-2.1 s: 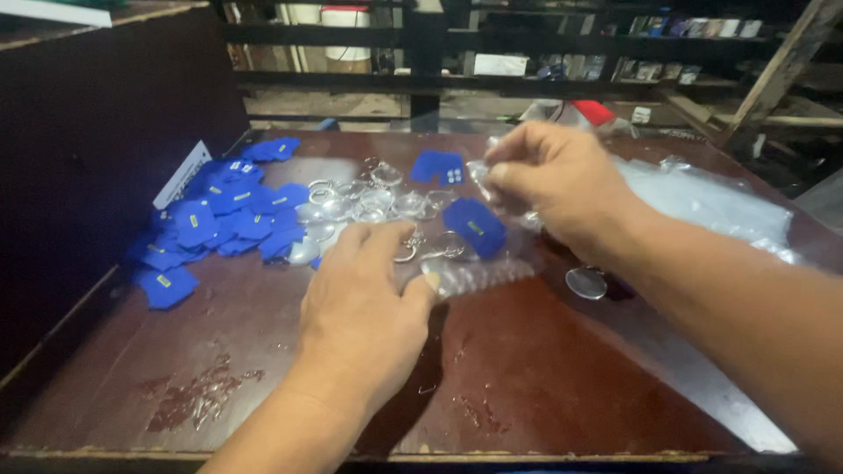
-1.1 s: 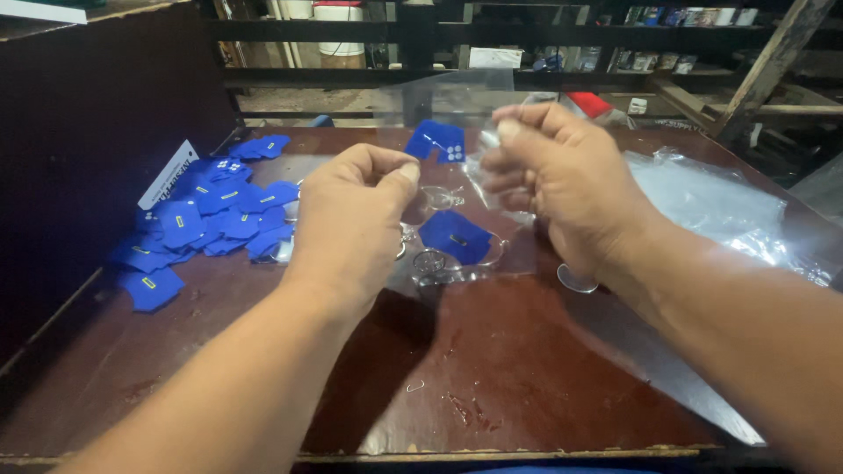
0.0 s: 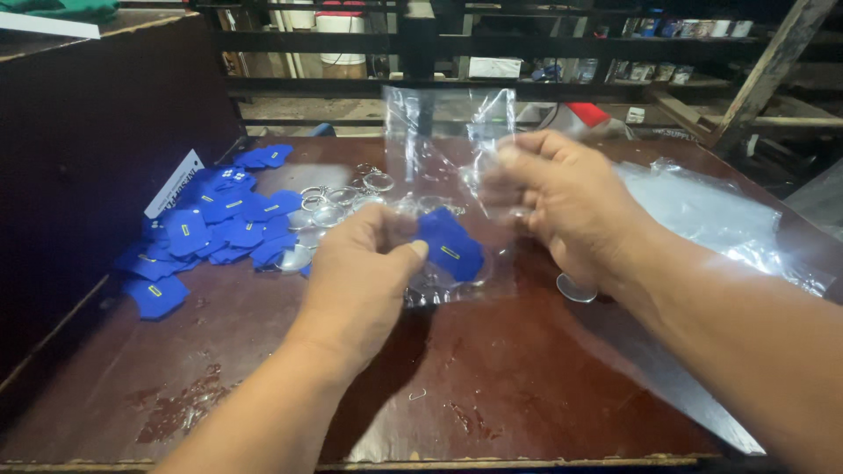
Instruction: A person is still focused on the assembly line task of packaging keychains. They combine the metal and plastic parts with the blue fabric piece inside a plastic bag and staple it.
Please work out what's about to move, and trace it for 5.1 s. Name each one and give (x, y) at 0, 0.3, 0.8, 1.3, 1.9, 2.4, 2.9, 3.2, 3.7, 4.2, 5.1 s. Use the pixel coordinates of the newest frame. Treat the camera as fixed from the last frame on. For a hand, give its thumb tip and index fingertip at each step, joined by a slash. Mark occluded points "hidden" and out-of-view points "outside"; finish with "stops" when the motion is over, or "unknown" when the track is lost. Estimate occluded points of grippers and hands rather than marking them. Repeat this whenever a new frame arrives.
clear bag with blue fabric and keychain parts: (450, 217) (455, 226) (456, 237) (455, 255) (465, 257) (470, 255) (462, 264) (458, 267) (463, 279) (485, 296) (473, 307)
left hand: (421, 248)/(428, 236) (429, 263)/(426, 244) (432, 272)/(436, 246) (422, 240)/(420, 252) (444, 254)/(439, 252) (446, 235)/(447, 226) (430, 237)/(440, 243) (421, 224)/(436, 241) (429, 244)/(437, 250) (460, 258)/(465, 261) (452, 251)/(462, 249)
right hand: (491, 159)/(496, 154) (503, 191)/(498, 180) (493, 233)/(490, 211) (494, 234)/(486, 244) (483, 246)/(475, 223) (497, 229)/(488, 210) (485, 248)/(461, 182) (478, 250)/(453, 208) (504, 252)/(462, 196) (493, 228)/(500, 244) (490, 251)/(482, 234)

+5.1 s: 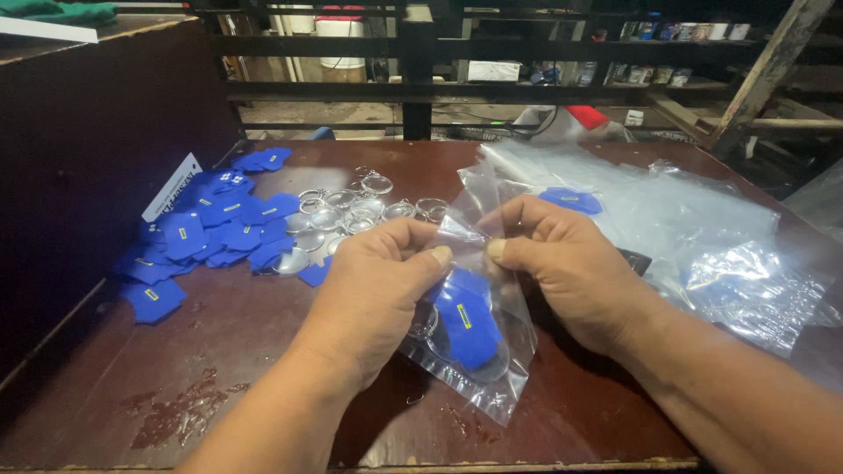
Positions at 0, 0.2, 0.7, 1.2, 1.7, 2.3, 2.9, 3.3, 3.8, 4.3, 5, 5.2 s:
clear bag with blue fabric and keychain parts: (472, 309) (473, 310) (474, 315) (468, 314) (472, 320) (473, 318) (473, 342) (475, 345) (466, 319) (472, 328) stops
left hand: (450, 254)/(460, 251) (451, 255)/(463, 246) (454, 257)/(470, 251) (449, 260)/(459, 243) (440, 273)/(465, 249) (436, 270)/(460, 261) (459, 252)/(462, 262) (458, 273)/(453, 292) (440, 253)/(436, 272) (446, 268)/(444, 276) (448, 276)/(459, 262) (450, 273)/(462, 252)
right hand: (488, 254)/(479, 236) (491, 252)/(480, 232) (491, 247)/(484, 240) (488, 249)/(484, 238) (485, 255)/(486, 251) (501, 263)/(476, 253) (482, 280)/(473, 226) (478, 283)/(466, 238) (472, 266)/(476, 281) (474, 274)/(463, 279) (483, 269)/(477, 258) (483, 271)/(474, 257)

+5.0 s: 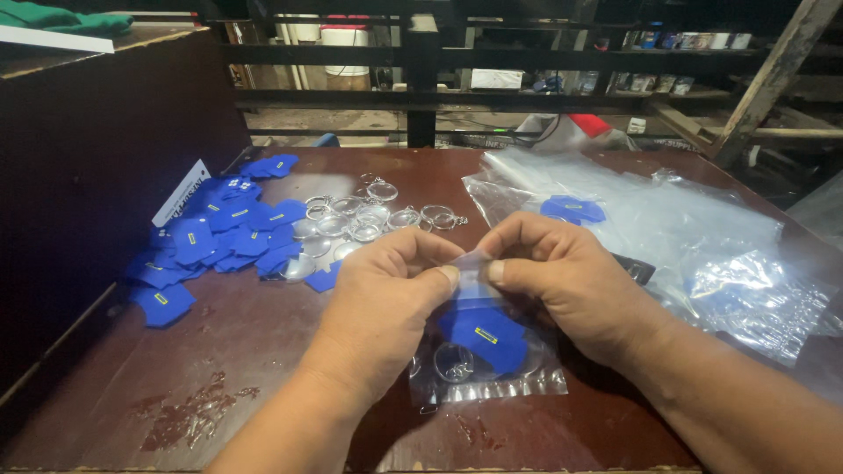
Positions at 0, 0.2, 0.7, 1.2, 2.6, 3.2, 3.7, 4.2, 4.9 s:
clear bag with blue fabric and keychain parts: (483, 333) (482, 334) (482, 337) (479, 326) (486, 328) (470, 305) (472, 306) (476, 310) (485, 322)
purple stapler: (632, 271) (632, 271) (632, 271) (632, 271) (632, 271) (557, 238) (560, 246) (570, 223) (506, 187)
left hand: (453, 281)/(464, 269) (455, 279)/(467, 259) (450, 284)/(469, 271) (454, 260)/(452, 288) (464, 274)/(448, 298) (439, 255)/(431, 281) (438, 257)/(430, 283) (445, 260)/(439, 283) (456, 267)/(451, 287)
right hand: (487, 275)/(481, 264) (487, 277)/(479, 264) (502, 287)/(481, 276) (496, 279)/(484, 273) (480, 261)/(488, 284) (545, 245)/(550, 205) (546, 256)/(575, 238) (597, 182)/(562, 221) (487, 144)/(485, 179)

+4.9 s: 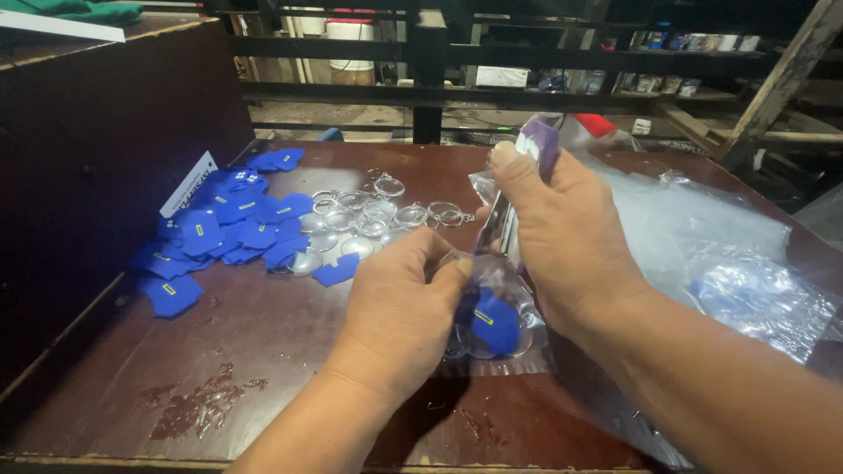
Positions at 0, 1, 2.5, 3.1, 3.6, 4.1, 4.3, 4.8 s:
clear bag with blue fabric and keychain parts: (493, 320) (494, 335) (494, 314) (468, 306) (533, 250) (551, 257) (509, 288) (473, 270)
purple stapler: (520, 184) (491, 212) (576, 214) (569, 246) (562, 278) stops
clear bag with blue fabric and keychain parts: (579, 211) (579, 211) (579, 211) (579, 211) (579, 211) (579, 211) (579, 211) (549, 229)
left hand: (464, 264)/(459, 284) (483, 276)/(464, 297) (468, 268)/(470, 243) (445, 266)/(448, 227) (423, 225)/(436, 234) (446, 246)/(450, 237) (468, 275)/(476, 291) (443, 256)/(446, 282)
right hand: (501, 141)/(497, 176) (511, 152)/(481, 202) (603, 138)/(562, 177) (494, 272)/(501, 200) (563, 213)/(549, 221) (569, 218)/(561, 231) (527, 262)/(510, 261) (573, 234)/(566, 240)

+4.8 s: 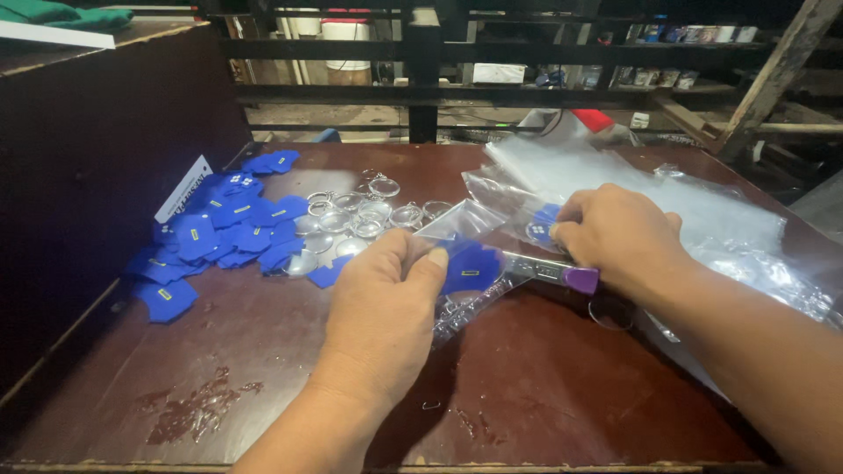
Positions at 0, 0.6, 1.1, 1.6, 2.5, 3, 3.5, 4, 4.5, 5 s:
clear bag with blue fabric and keychain parts: (464, 267) (460, 265) (451, 258) (485, 252) (790, 253) (802, 282) (817, 320) (750, 313) (704, 319) (721, 306)
clear bag with blue fabric and keychain parts: (544, 225) (565, 163) (486, 226) (477, 272) (794, 230) (801, 262) (811, 306) (743, 302) (697, 310) (712, 295)
left hand: (438, 255)/(441, 280) (433, 252)/(439, 276) (414, 218)/(401, 265) (445, 250)/(443, 263) (483, 247)/(479, 258) (482, 255)/(477, 266) (474, 257)/(479, 266) (475, 264)/(480, 276) stops
right hand: (569, 229)/(562, 236) (591, 169)/(584, 166) (476, 227)/(474, 206) (590, 259)/(598, 279) (790, 242)/(821, 200) (731, 256)/(727, 222) (519, 309)/(491, 275) (727, 314)/(726, 273) (679, 327)/(667, 297) (701, 309)/(699, 273)

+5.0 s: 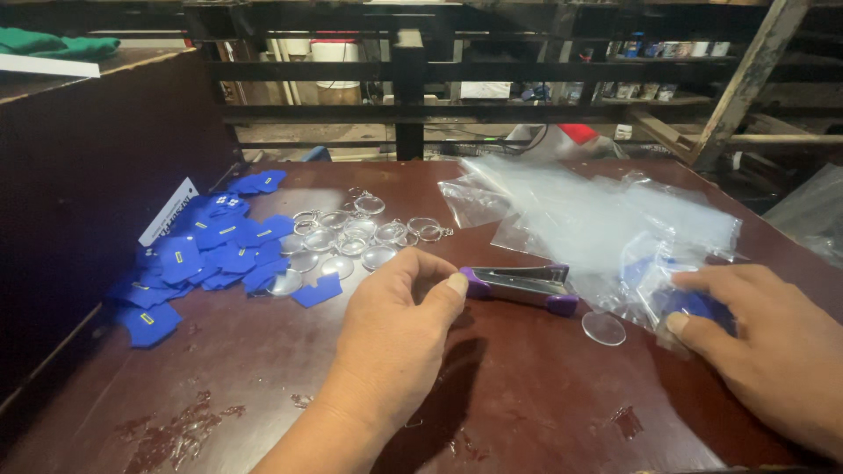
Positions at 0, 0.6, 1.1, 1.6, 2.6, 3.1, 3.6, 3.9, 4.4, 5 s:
clear bag with blue fabric and keychain parts: (695, 313) (710, 327) stops
clear round plastic disc: (603, 328) (597, 323) (591, 318) (536, 364) hidden hidden hidden hidden hidden hidden
empty clear plastic bag: hidden hidden hidden hidden hidden hidden (592, 218) (596, 182) (510, 188) (448, 267)
left hand: (458, 280)/(462, 292) (452, 279)/(458, 289) (456, 279)/(460, 291) (462, 282)/(463, 294) (351, 288)/(344, 300) (394, 301)/(373, 287) (393, 300)/(371, 288) (394, 294)/(389, 269) (400, 259)/(386, 232) (349, 294)/(384, 225)
right hand: (680, 317)/(677, 282) (569, 422)/(537, 348) (591, 405)/(580, 350) (583, 434)/(551, 374) (582, 399)/(548, 352) (665, 198)/(657, 172) (639, 217)/(638, 226) (662, 175)/(651, 180) (558, 200)/(560, 178) (514, 260)/(497, 252)

